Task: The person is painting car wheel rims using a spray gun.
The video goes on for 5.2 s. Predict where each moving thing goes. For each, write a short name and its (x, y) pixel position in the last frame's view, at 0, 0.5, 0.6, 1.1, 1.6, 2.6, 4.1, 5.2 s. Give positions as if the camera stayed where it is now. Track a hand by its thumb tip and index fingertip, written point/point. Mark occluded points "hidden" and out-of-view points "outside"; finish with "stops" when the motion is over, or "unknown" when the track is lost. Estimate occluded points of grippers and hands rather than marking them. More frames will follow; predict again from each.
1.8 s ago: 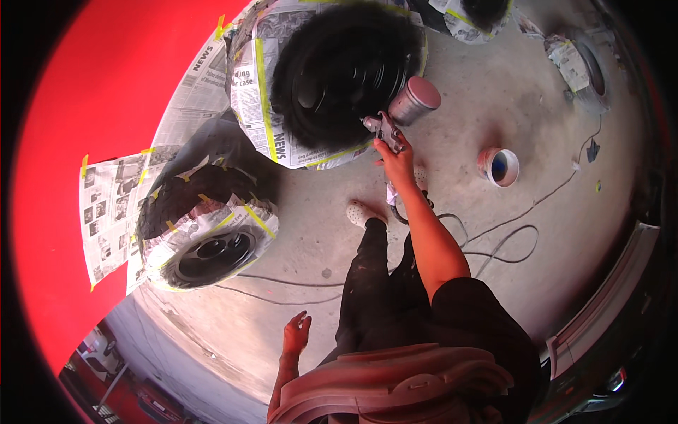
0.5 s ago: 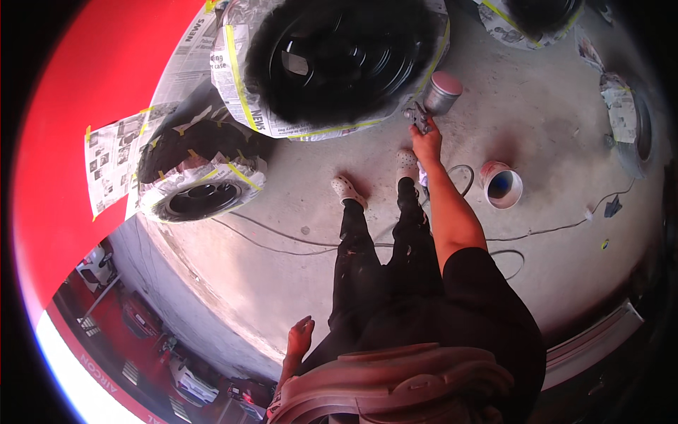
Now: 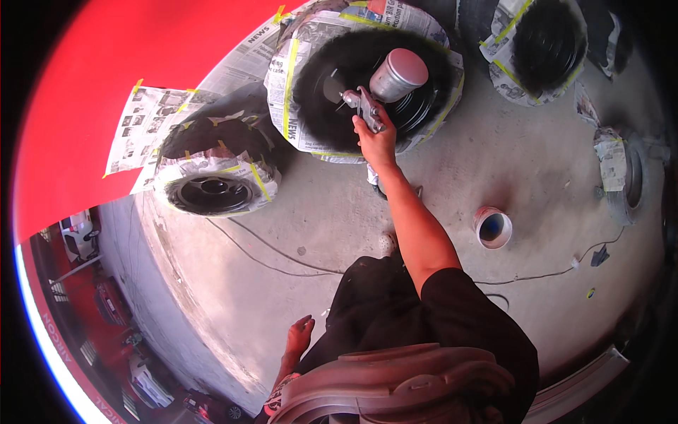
metal spray gun with paint cup: (376, 99) (542, 285) (534, 323) (523, 378) (573, 393) hidden hidden (597, 72)
left hand: (312, 321)/(308, 317) (318, 307)/(315, 301) (321, 307)/(317, 301) (373, 293)/(361, 278) (489, 309)/(485, 302) (550, 267)/(540, 267) (578, 274)/(573, 278) (562, 263)/(552, 263)
right hand: (355, 120)/(364, 101) (518, 282)/(529, 272) (514, 319)/(524, 312) (519, 372)/(522, 367) (571, 390)/(573, 383) unknown

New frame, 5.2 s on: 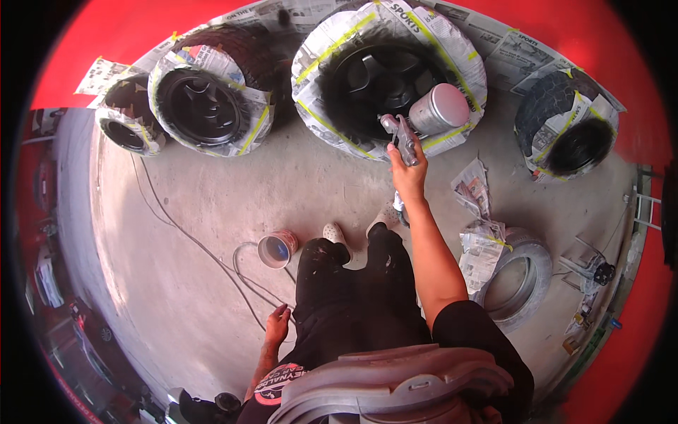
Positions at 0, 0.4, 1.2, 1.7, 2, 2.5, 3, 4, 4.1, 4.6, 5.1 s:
metal spray gun with paint cup: (414, 128) (418, 147) (426, 118) (418, 110) (386, 109) (425, 131) (414, 129) (432, 115) (457, 130) (391, 86) (402, 95)
left hand: (287, 309)/(285, 304) (326, 215)/(318, 205) (342, 176)/(339, 170) (335, 179)/(331, 173) stops
right hand: (389, 150)/(400, 133) (398, 150)/(408, 145) (404, 121)/(419, 113) (397, 106)/(413, 103) (366, 114)/(381, 105) (404, 124)/(421, 124) (396, 126)/(413, 124) (412, 119)/(427, 112) (438, 130)/(453, 126) (381, 96)/(386, 78) (396, 83)/(396, 79)

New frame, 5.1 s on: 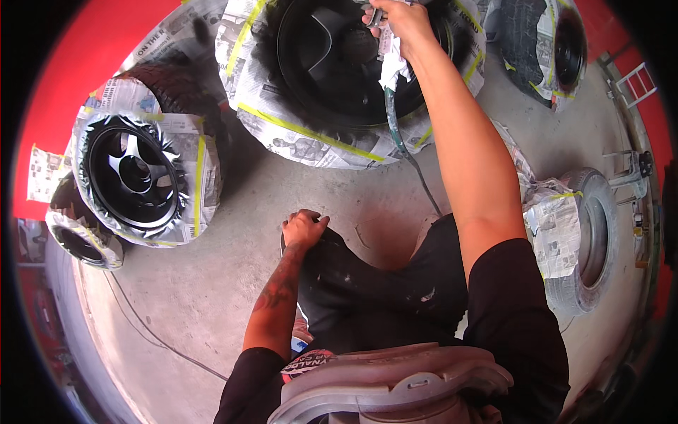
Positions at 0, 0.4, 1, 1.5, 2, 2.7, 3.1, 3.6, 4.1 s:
metal spray gun with paint cup: (386, 21) (434, 56) (405, 58) (385, 69) (409, 159) (321, 50) (464, 139) (397, 42) (416, 20)
left hand: (325, 221)/(316, 219) (338, 218)/(328, 215) (354, 214)/(344, 209) (362, 214)/(351, 210) (365, 219)/(354, 214) (370, 214)/(360, 212) (382, 215)/(373, 214) (390, 218)/(380, 214) (396, 217)/(384, 212)
right hand: (371, 4)/(368, 5) (418, 75)/(423, 80) (387, 76)/(390, 80) (363, 94)/(367, 89) (388, 191)/(397, 164) (311, 93)/(316, 63) (446, 167)/(457, 141) (393, 62)/(404, 64) (419, 36)/(422, 23)

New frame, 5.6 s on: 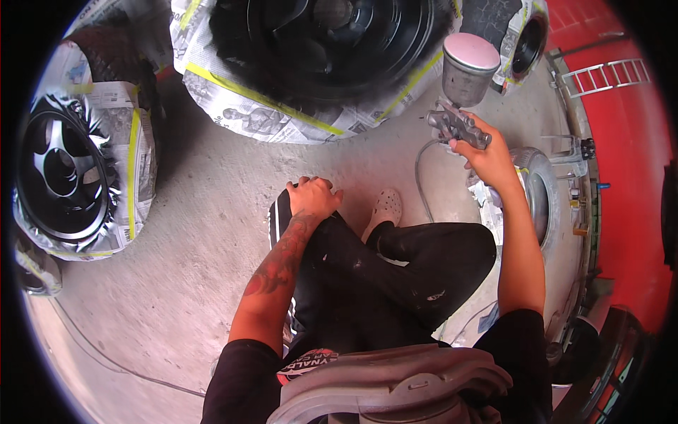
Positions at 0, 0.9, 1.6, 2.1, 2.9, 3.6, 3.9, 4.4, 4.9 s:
metal spray gun with paint cup: (460, 111) (423, 35) (488, 13) (446, 22) outside (376, 61) (432, 74) (415, 107) (466, 67)
left hand: (338, 195)/(327, 191) (321, 199)/(310, 189) (312, 197)/(301, 188) (312, 196)/(302, 189) (319, 196)/(308, 189) stops
right hand: (454, 137)/(456, 110) (388, 43)/(409, 34) (455, 13)/(462, 12) (429, 43)/(429, 25) (385, 19)/outside (361, 103)/(361, 73) (403, 90)/(408, 78) (394, 129)/(401, 112) (444, 76)/(455, 67)

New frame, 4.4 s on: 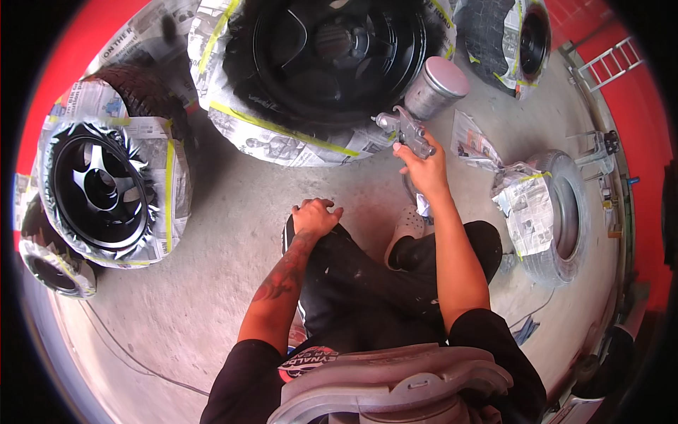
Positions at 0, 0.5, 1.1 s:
metal spray gun with paint cup: (414, 121) (457, 74) (384, 21)
right hand: (395, 145)/(402, 128) (438, 87)/(448, 76) (371, 48)/(381, 26)

